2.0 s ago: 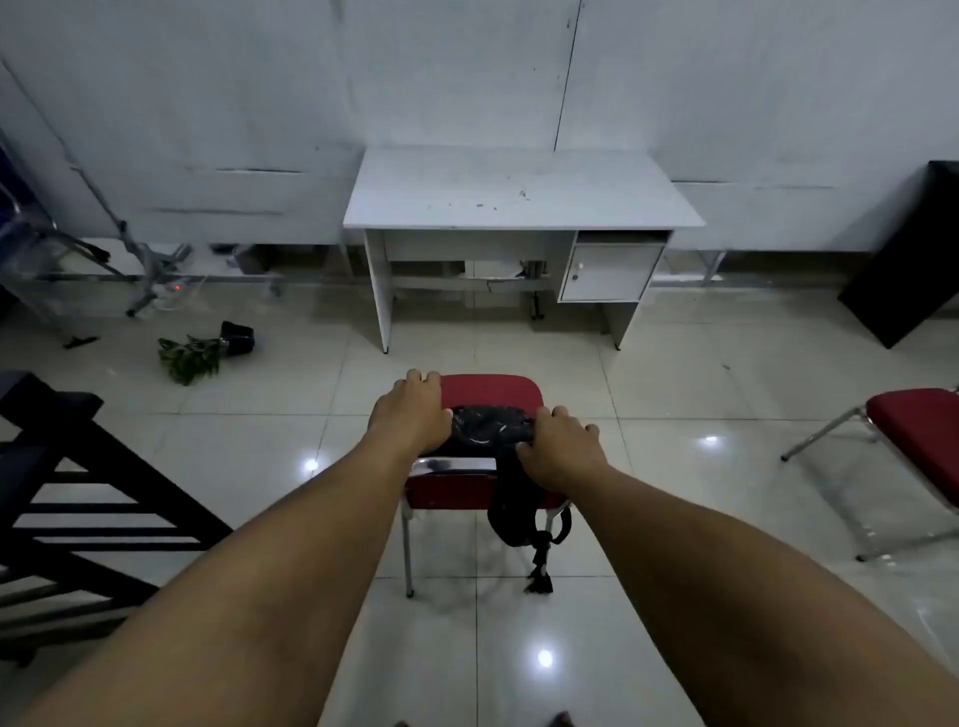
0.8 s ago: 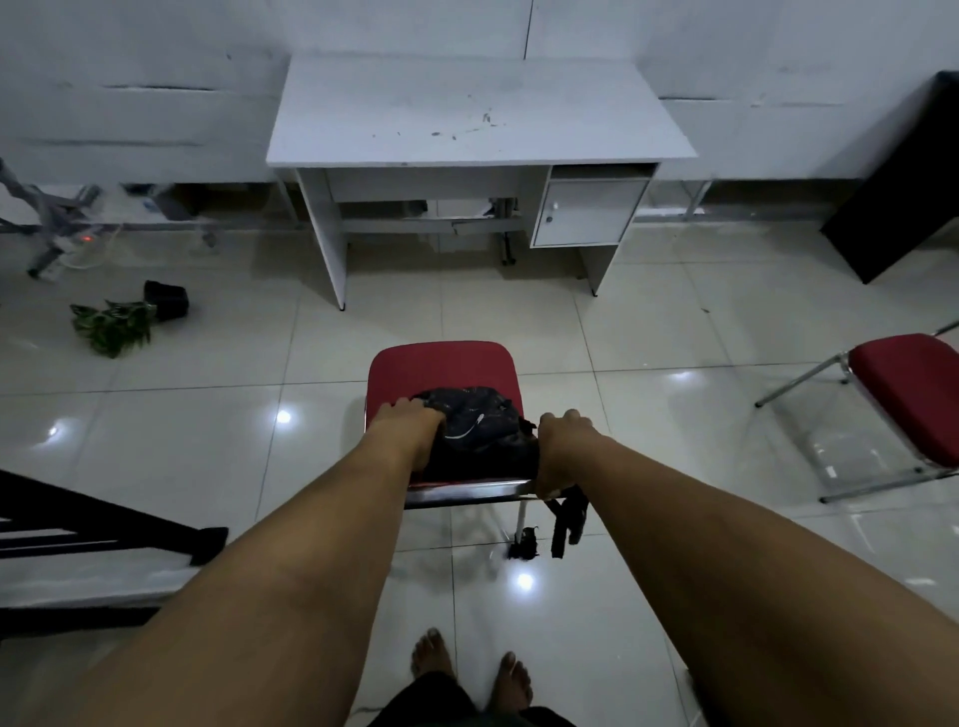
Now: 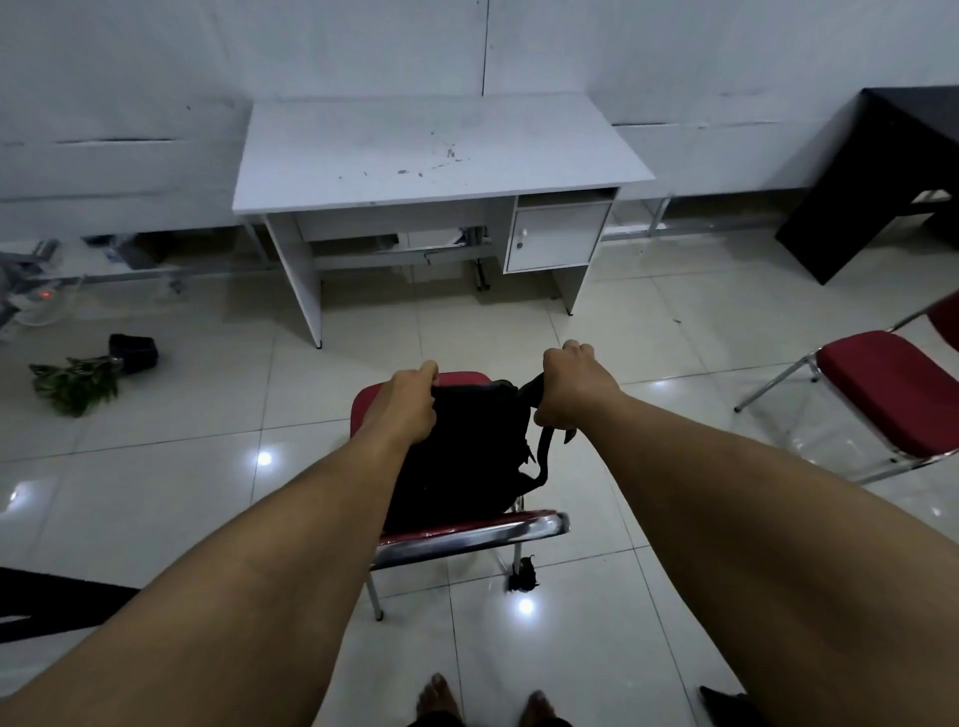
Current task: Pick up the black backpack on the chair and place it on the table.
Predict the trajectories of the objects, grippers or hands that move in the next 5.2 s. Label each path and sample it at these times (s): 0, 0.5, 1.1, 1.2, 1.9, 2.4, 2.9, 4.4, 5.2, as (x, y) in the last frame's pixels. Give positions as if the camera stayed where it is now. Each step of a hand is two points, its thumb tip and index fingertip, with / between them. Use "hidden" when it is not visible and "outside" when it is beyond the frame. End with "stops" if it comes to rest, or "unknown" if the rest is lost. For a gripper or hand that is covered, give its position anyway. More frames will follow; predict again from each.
black backpack: (462, 454) (503, 405) (614, 346) (625, 339) (644, 252) (662, 191) (653, 111) (558, 26) (545, 48)
left hand: (419, 402)/(433, 392) (489, 330)/(486, 319) (609, 246)/(603, 250) (627, 231)/(624, 236) (662, 143)/(668, 145) (669, 76)/(676, 76) outside outside outside
right hand: (549, 413)/(551, 384) (590, 344)/(593, 322) (666, 253)/(673, 221) (673, 244)/(681, 214) (671, 179)/(671, 165) (659, 125)/(653, 118) (666, 16)/(656, 21) outside outside

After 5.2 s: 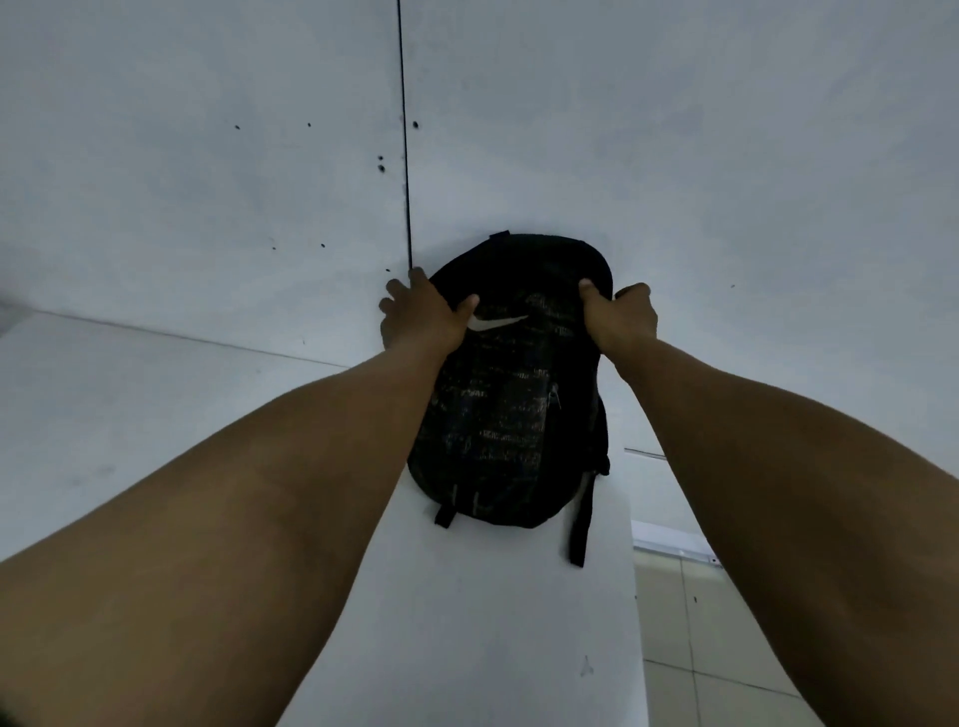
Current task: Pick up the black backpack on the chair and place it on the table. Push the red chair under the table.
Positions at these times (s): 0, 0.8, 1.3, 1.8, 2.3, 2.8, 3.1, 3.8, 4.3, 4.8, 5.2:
left hand: (479, 297)/(412, 272) (484, 322)/(452, 306) (407, 416)/(376, 404) outside unknown
right hand: (585, 278)/(619, 297) (570, 309)/(619, 292) (496, 404)/(530, 373) outside/(175, 726) outside unknown

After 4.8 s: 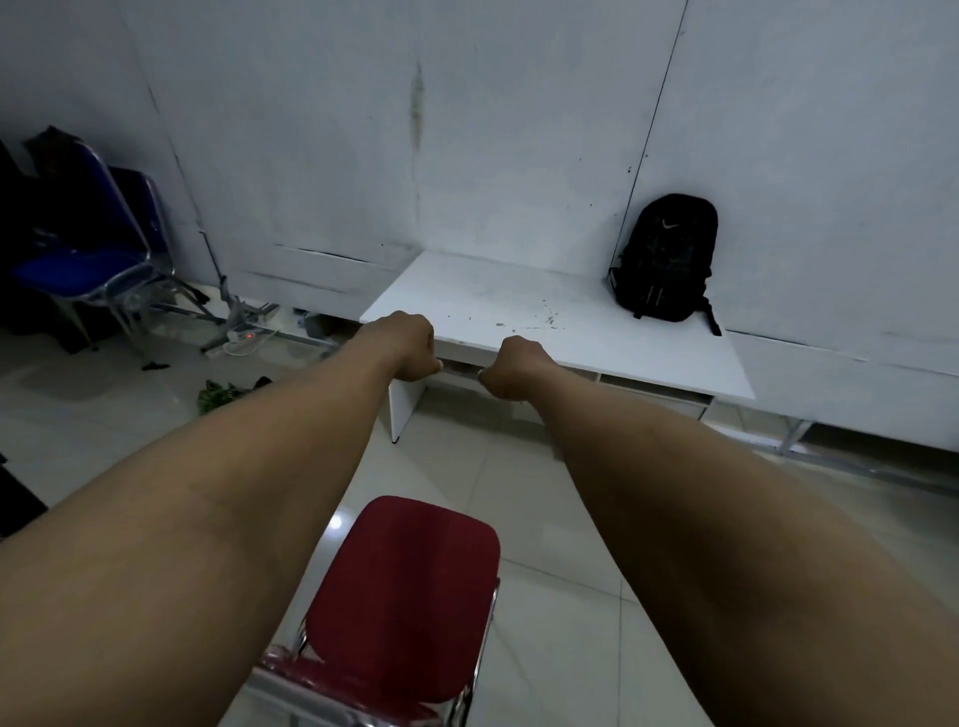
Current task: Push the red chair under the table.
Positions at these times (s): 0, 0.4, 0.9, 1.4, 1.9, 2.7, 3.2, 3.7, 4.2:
red chair with chrome frame: (402, 612) (402, 612) (402, 612) (402, 612) (325, 592) (407, 469) (434, 391) (465, 350) (474, 335)
left hand: (440, 366)/(426, 360) (412, 428)/(397, 426) (330, 517)/(327, 502) (244, 716)/(294, 649) (276, 632)/(312, 607) (365, 491)/(396, 483) (406, 405)/(427, 399) (447, 353)/(463, 348) (460, 334)/(472, 331)
right hand: (486, 373)/(502, 367) (455, 423)/(466, 429) (371, 517)/(392, 512) (241, 714)/(317, 665) (356, 663)/(355, 640) (443, 518)/(429, 510) (464, 423)/(454, 418) (491, 364)/(484, 361) (496, 343)/(491, 340)

